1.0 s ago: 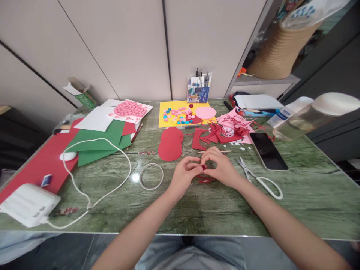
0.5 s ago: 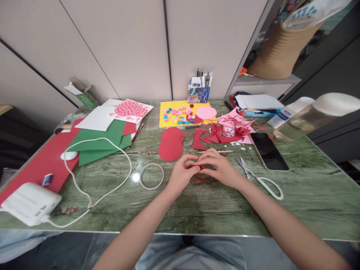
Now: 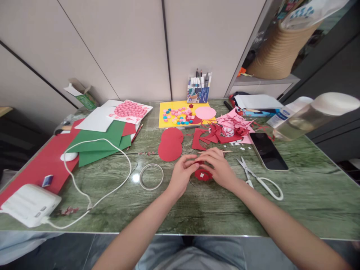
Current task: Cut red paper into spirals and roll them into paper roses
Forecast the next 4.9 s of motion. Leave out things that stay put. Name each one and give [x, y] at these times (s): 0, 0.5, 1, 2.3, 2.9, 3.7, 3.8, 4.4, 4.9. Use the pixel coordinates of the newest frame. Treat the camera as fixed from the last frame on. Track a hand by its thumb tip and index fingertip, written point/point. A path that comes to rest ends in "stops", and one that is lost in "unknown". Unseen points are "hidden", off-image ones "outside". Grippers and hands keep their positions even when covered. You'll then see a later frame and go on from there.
right hand: [200, 165]/[196, 161] [199, 166]/[201, 164] [200, 169]/[201, 165] [200, 167]/[202, 166] [200, 169]/[195, 164] [201, 166]/[202, 164] [201, 166]/[203, 165] [201, 168]/[198, 164] [200, 169]/[196, 166]

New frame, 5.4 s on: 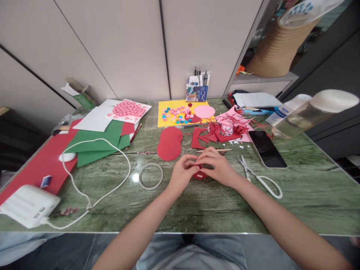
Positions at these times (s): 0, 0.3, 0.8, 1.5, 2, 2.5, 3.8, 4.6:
red paper spiral rose: [200, 173] [199, 172] [203, 172] [199, 173] [201, 171] [200, 170] [201, 170] [198, 164]
left hand: [201, 167]/[198, 159] [201, 169]/[198, 160] [202, 166]/[198, 159] [201, 167]/[198, 159] [199, 163]/[196, 157] [200, 165]/[196, 158] [199, 166]/[197, 159] [197, 161]/[193, 155]
right hand: [199, 168]/[194, 166] [197, 170]/[193, 168] [198, 167]/[198, 164] [199, 169]/[194, 166] [198, 165]/[199, 163] [199, 167]/[197, 162] [200, 167]/[196, 163] [202, 165]/[201, 159]

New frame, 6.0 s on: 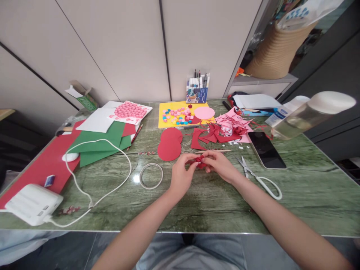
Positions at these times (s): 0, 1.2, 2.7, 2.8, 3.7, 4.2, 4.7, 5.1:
red paper spiral rose: [201, 162] [196, 168] [195, 174] [196, 175] [199, 173] [201, 172] [195, 172] [198, 169]
right hand: [201, 160]/[202, 161] [200, 164]/[195, 160] [200, 171]/[195, 166] [200, 171]/[195, 167] [200, 170]/[199, 166] [200, 168]/[203, 165] [201, 169]/[196, 165] [199, 165]/[195, 161]

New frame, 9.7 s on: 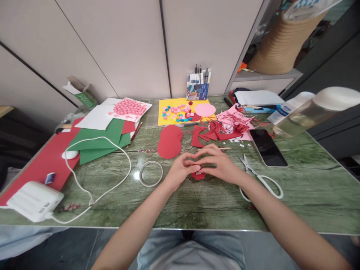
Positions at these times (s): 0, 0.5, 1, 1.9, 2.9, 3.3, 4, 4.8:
red paper spiral rose: [198, 173] [200, 166] [197, 172] [199, 163] [200, 165] [197, 170] [194, 165] [196, 170]
right hand: [199, 170]/[194, 166] [199, 163]/[198, 160] [199, 172]/[195, 164] [199, 162]/[194, 160] [198, 164]/[194, 161] [199, 170]/[192, 161] [197, 166]/[193, 163] [199, 172]/[198, 166]

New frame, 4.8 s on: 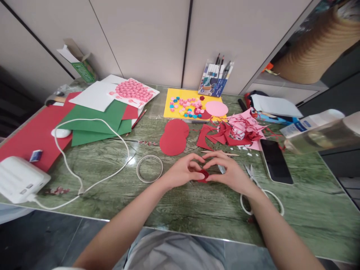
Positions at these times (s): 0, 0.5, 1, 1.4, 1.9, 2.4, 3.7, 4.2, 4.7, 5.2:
red paper spiral rose: [202, 175] [201, 174] [207, 168] [203, 173] [204, 176] [209, 168] [204, 180] [206, 171] [202, 180] [203, 171]
left hand: [207, 178]/[205, 163] [205, 175]/[203, 163] [206, 168]/[203, 160] [205, 173]/[201, 162] [206, 176]/[204, 163] [206, 169]/[202, 157] [208, 178]/[208, 164] [205, 171]/[201, 159] [205, 180]/[205, 167] [206, 168]/[201, 155]
right hand: [205, 178]/[205, 171] [203, 175]/[199, 171] [205, 167]/[204, 164] [205, 173]/[202, 169] [204, 175]/[203, 173] [207, 168]/[206, 165] [207, 178]/[204, 175] [206, 171]/[204, 168] [205, 179]/[202, 176] [206, 168]/[204, 167]

